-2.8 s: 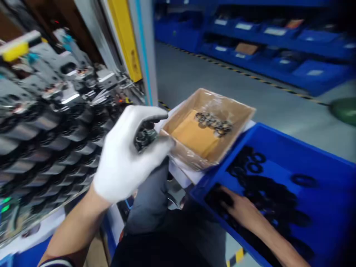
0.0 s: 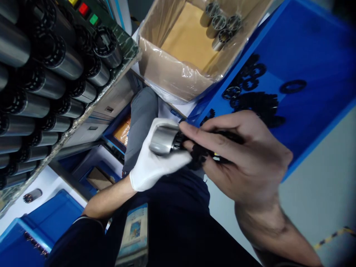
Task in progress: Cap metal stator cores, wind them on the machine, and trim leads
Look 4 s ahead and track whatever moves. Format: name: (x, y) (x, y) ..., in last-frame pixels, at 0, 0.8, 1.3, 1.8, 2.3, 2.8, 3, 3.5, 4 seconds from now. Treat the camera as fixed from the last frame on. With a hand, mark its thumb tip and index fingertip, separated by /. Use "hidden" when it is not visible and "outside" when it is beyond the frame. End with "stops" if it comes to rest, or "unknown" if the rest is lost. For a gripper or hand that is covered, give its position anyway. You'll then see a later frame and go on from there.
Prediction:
metal stator core: (164, 139) hidden hidden (157, 125) (161, 135) (168, 137) (173, 139) (175, 143) (172, 144)
metal stator core: hidden hidden hidden (169, 145) (167, 154) (166, 160) (171, 163) (170, 163) (166, 164)
handful of black plastic end caps: (214, 147) (201, 155) (201, 157) (195, 160) (194, 153) (205, 138) (192, 137) (183, 143) hidden
right hand: (194, 140)/(177, 134) (180, 144)/(172, 145) (169, 153)/(172, 162) (172, 155)/(182, 139) (166, 148)/(170, 139) (197, 143)/(188, 135) (178, 145)/(178, 118) (180, 152)/(178, 130) (173, 152)/(174, 129)

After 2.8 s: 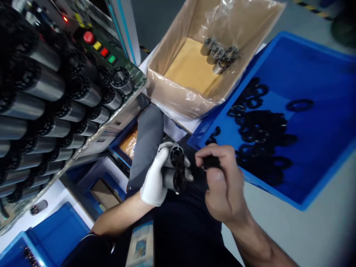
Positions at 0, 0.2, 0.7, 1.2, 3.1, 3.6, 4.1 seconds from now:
metal stator core: (175, 156) (180, 160) (181, 163) (179, 164) (172, 155) (174, 162) (126, 139)
metal stator core: (174, 180) (179, 185) (177, 184) (173, 185) (171, 179) (177, 192) (161, 166)
handful of black plastic end caps: (211, 162) (198, 161) (190, 166) hidden hidden hidden hidden
left hand: (168, 143)/(176, 148) (171, 147)/(185, 142) (174, 150)/(183, 149) (175, 152)/(184, 151) (161, 145)/(173, 141) (195, 163)/(190, 154) (103, 131)/(128, 130)
right hand: (203, 167)/(195, 158) (185, 166)/(185, 142) (187, 173)/(185, 154) (180, 173)/(181, 153) (176, 186)/(176, 171) (181, 223)/(166, 139) (170, 167)/(159, 172)

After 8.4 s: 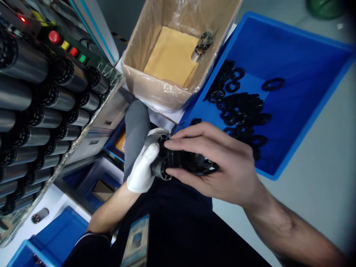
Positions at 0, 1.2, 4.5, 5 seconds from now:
metal stator core: (162, 146) (159, 153) (159, 148) (164, 154)
handful of black plastic end caps: (189, 161) (182, 160) (178, 161) (170, 156)
left hand: (147, 139)/(163, 132) (153, 142)/(166, 138) (165, 144)/(169, 149) (155, 139)/(174, 142)
right hand: (167, 166)/(166, 149) (171, 162)/(161, 142) (161, 172)/(161, 151) (160, 169)/(164, 147)

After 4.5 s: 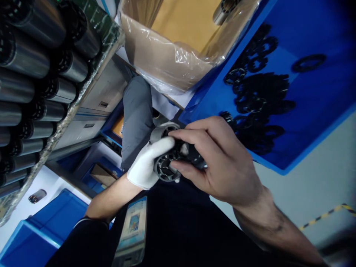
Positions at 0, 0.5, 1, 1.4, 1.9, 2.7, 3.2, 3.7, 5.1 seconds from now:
metal stator core: (165, 136) (170, 144) (168, 139) (152, 133) (154, 132) (163, 127) (159, 127) (125, 140) outside
metal stator core: (167, 168) (167, 170) (168, 169) (163, 157) (157, 158) (168, 157) (160, 154) (119, 178) hidden
handful of black plastic end caps: (189, 154) (180, 147) hidden hidden hidden hidden hidden hidden hidden
black plastic end cap: hidden hidden hidden hidden (233, 118) (178, 160) (166, 156) hidden hidden
left hand: (173, 131)/(176, 137) (161, 124)/(183, 128) (161, 130)/(168, 127) (167, 127)/(159, 127) (153, 115)/(164, 127) (141, 114)/(166, 114) (139, 117)/(157, 118) (75, 133)/(129, 123) unknown
right hand: (167, 166)/(168, 139) (165, 162)/(174, 136) (163, 162)/(169, 138) (227, 108)/(229, 104) (223, 124)/(222, 115) (172, 169)/(179, 149) (162, 172)/(166, 154) (134, 184)/(102, 144) unknown

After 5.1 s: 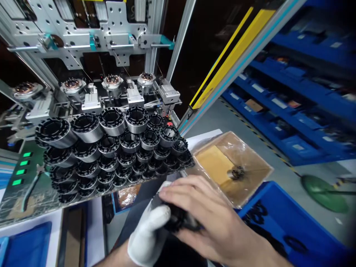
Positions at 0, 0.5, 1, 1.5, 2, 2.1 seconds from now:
metal stator core: (170, 211) (164, 118) (160, 124) stops
right hand: (171, 221)/(162, 197) (156, 130)/(158, 106) (176, 153)/(191, 112) outside outside outside

